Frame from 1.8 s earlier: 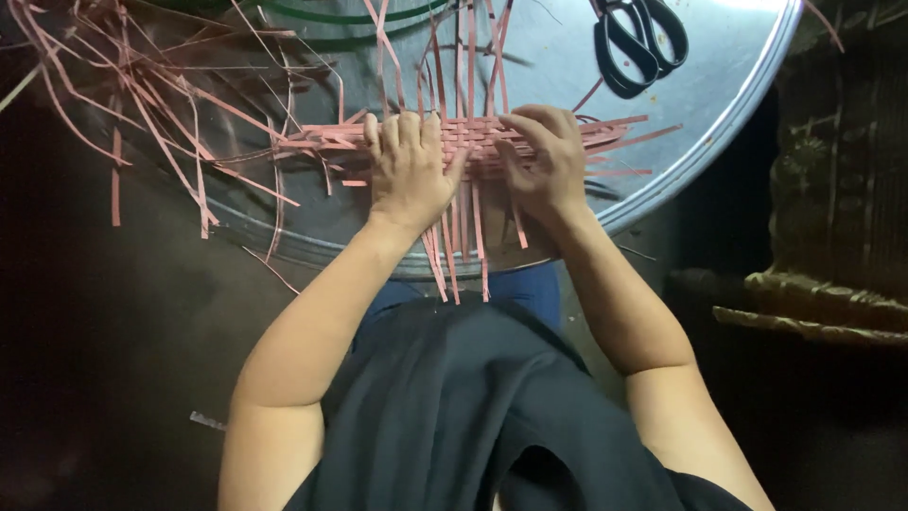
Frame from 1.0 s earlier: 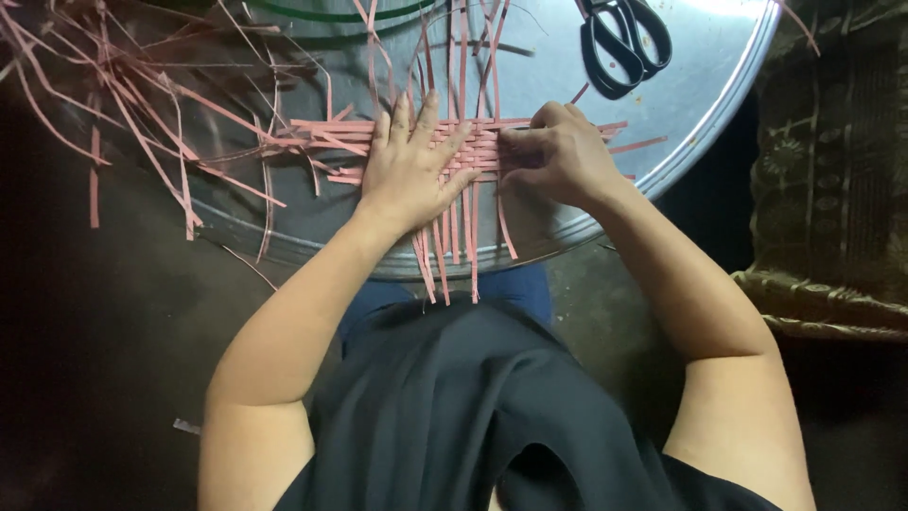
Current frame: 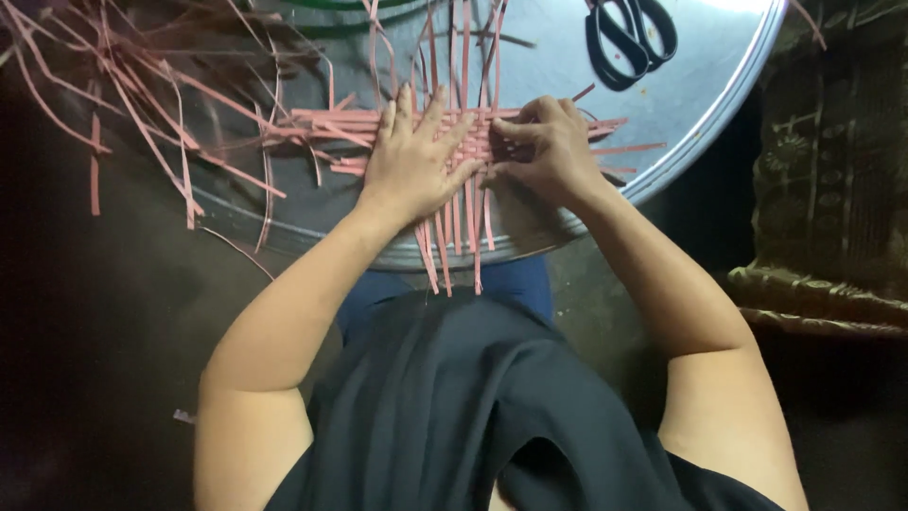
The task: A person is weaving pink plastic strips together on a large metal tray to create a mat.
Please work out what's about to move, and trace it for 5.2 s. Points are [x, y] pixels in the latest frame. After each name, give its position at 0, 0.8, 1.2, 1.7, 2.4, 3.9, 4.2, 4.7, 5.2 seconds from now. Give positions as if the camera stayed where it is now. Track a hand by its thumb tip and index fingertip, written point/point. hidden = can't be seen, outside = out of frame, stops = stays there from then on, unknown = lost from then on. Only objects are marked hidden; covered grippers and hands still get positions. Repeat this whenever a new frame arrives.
pink woven mat: [460, 141] [425, 149] [420, 142] [416, 141] [426, 137] [434, 144] stops
left hand: [480, 163]/[473, 112] [369, 155]/[359, 141] [373, 138]/[358, 106] [388, 143]/[380, 99] [367, 218]/[370, 208] [424, 256]/[425, 240] [432, 273]/[433, 229] [449, 259]/[453, 229] [449, 259]/[452, 232]
right hand: [494, 168]/[494, 124] [453, 167]/[455, 128] [401, 165]/[399, 117] [401, 166]/[401, 119] [474, 117]/[469, 101] [468, 228]/[456, 215] [483, 273]/[455, 220] [472, 248]/[454, 218] [460, 253]/[450, 224]

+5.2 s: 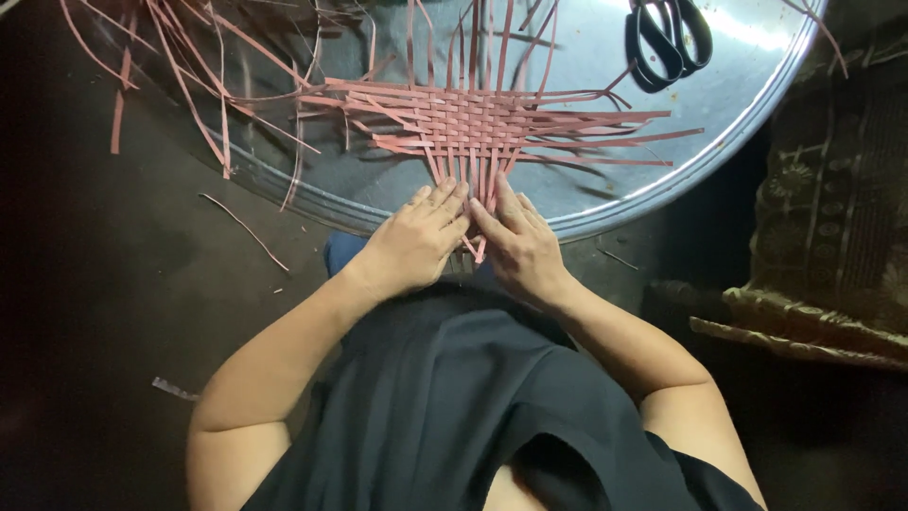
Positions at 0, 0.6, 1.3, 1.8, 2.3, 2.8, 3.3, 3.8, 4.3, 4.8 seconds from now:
pink woven mat: [468, 121] [469, 124] [469, 123] [465, 122] [468, 124] [467, 120] [473, 129] [470, 132] [488, 130] [497, 129]
left hand: [464, 240]/[471, 213] [468, 244]/[471, 218] [450, 224]/[462, 211] [491, 236]/[488, 256] [490, 251]/[491, 253] [487, 251]/[494, 255] [462, 271]/[453, 260] [513, 144]/[520, 126] [517, 142]/[528, 105] [517, 133]/[560, 93]
right hand: [477, 235]/[471, 204] [460, 268]/[469, 210] [475, 236]/[473, 216] [467, 260]/[466, 219] [486, 295]/[476, 215] [488, 334]/[509, 211] [519, 253]/[548, 177] [508, 207]/[503, 196] [533, 197]/[526, 201] [543, 209]/[537, 207]

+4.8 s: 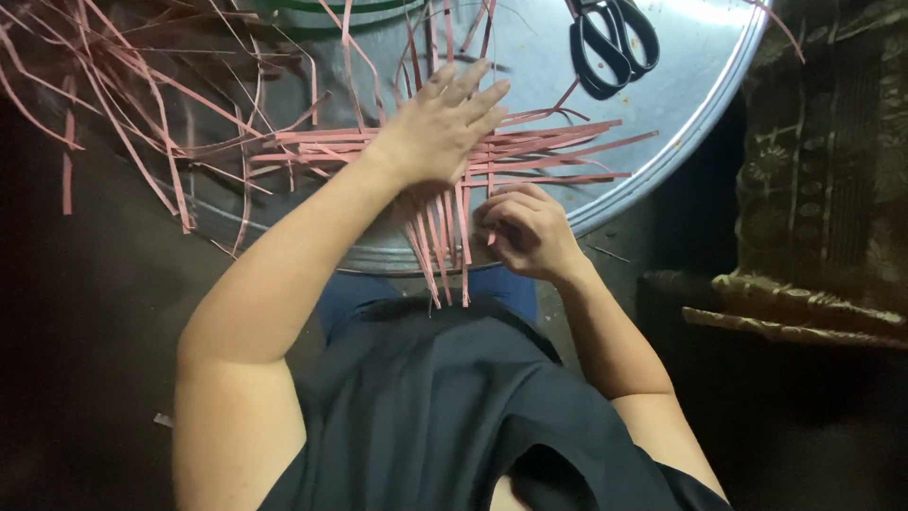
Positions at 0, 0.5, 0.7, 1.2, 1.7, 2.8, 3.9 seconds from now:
left hand: [469, 152]/[507, 109] [484, 141]/[490, 118] [480, 136]/[485, 122] [483, 136]/[476, 125] [484, 134]/[480, 127] [456, 116]/[455, 111] [463, 165]/[459, 132]
right hand: [495, 229]/[488, 227] [493, 221]/[485, 224] [490, 205]/[490, 189] [481, 211]/[479, 202] [481, 212]/[473, 206] [505, 200]/[503, 182] [466, 159]/[465, 118]

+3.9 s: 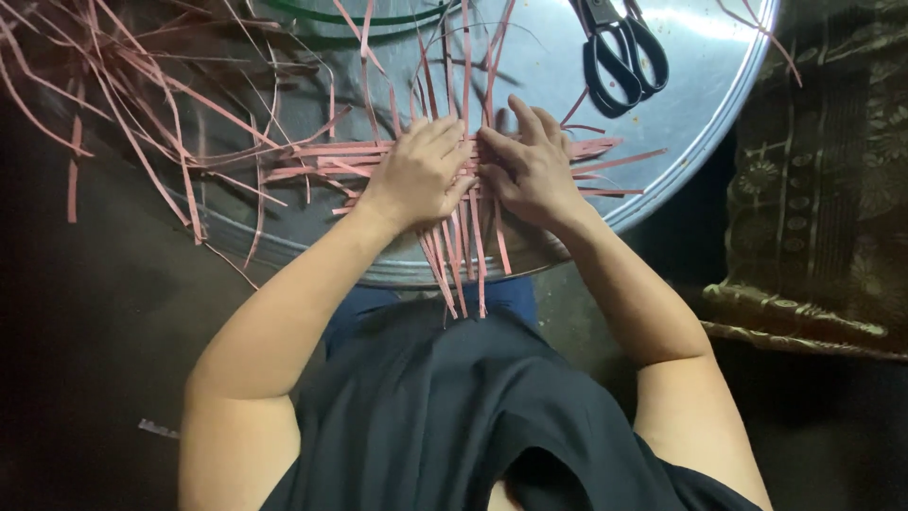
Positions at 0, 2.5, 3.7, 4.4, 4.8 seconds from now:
single pink plastic strip: hidden hidden [537, 237] [691, 176] [605, 155]
left hand: [477, 177]/[474, 145] [392, 79]/[400, 68] [355, 251]/[368, 294] [504, 170]/[501, 146] [495, 154]/[499, 160]
right hand: [481, 172]/[481, 131] [529, 177]/[547, 134] [638, 211]/[633, 199] [746, 171]/[750, 162] [660, 165]/[640, 153]

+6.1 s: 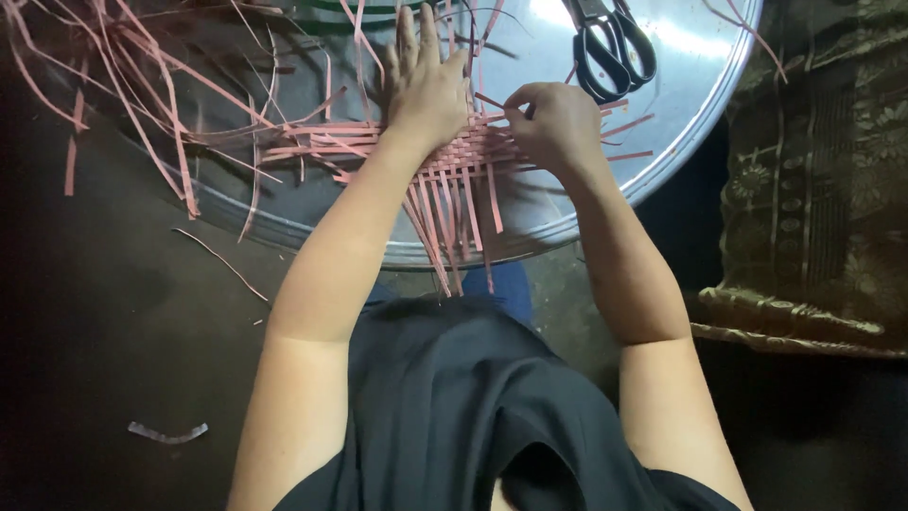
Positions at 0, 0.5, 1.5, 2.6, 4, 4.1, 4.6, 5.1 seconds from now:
single pink plastic strip: [506, 109] [510, 108] [494, 103] [484, 94] [476, 102] stops
left hand: [466, 82]/[466, 57] [454, 97]/[470, 94] [447, 91]/[465, 90] [454, 89]/[446, 97] [456, 47]/[449, 39] [459, 45]/[450, 39] [459, 43]/[441, 39] [456, 50]/[443, 50]
right hand: [511, 107]/[508, 108] [514, 106]/[510, 111] [497, 104]/[491, 107] [475, 93]/[469, 83] [477, 104]/[475, 101] stops

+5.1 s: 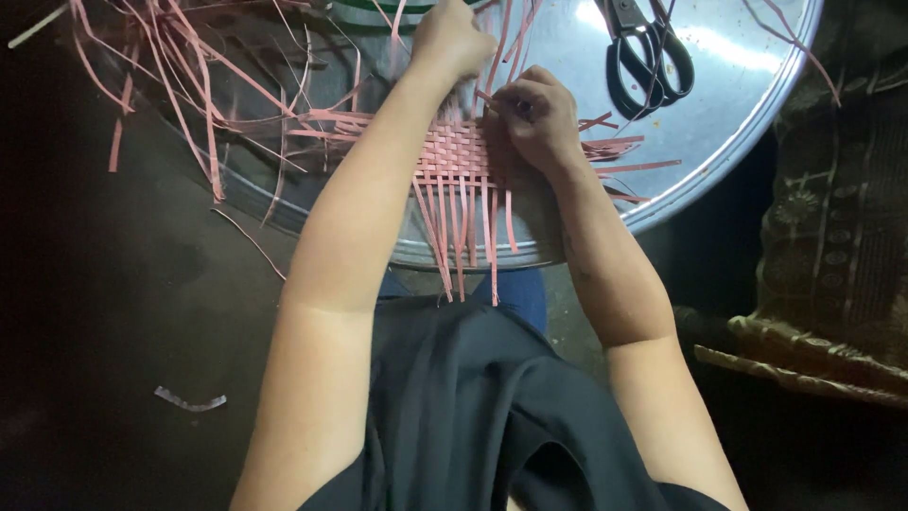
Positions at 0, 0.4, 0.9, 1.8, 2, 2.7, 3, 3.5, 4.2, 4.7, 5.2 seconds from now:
single pink plastic strip: [494, 101] [495, 101] [493, 103] [527, 124] [531, 122] [519, 111] [537, 121] [560, 123] stops
left hand: [478, 47]/[464, 47] [480, 88]/[496, 82] [465, 95]/[485, 92] [461, 94]/[467, 82] [447, 92]/[456, 90] [416, 114]/[437, 105] [432, 106]/[438, 99] [427, 66]/[440, 64] [450, 36]/[447, 42] [464, 43]/[448, 66] [448, 59]/[469, 60]
right hand: [497, 101]/[496, 99] [496, 103]/[496, 100] [492, 104]/[494, 100] [478, 125]/[481, 103] [477, 125]/[482, 102] [481, 100]/[481, 89] [467, 103]/[462, 101] [483, 102]/[476, 103] stops

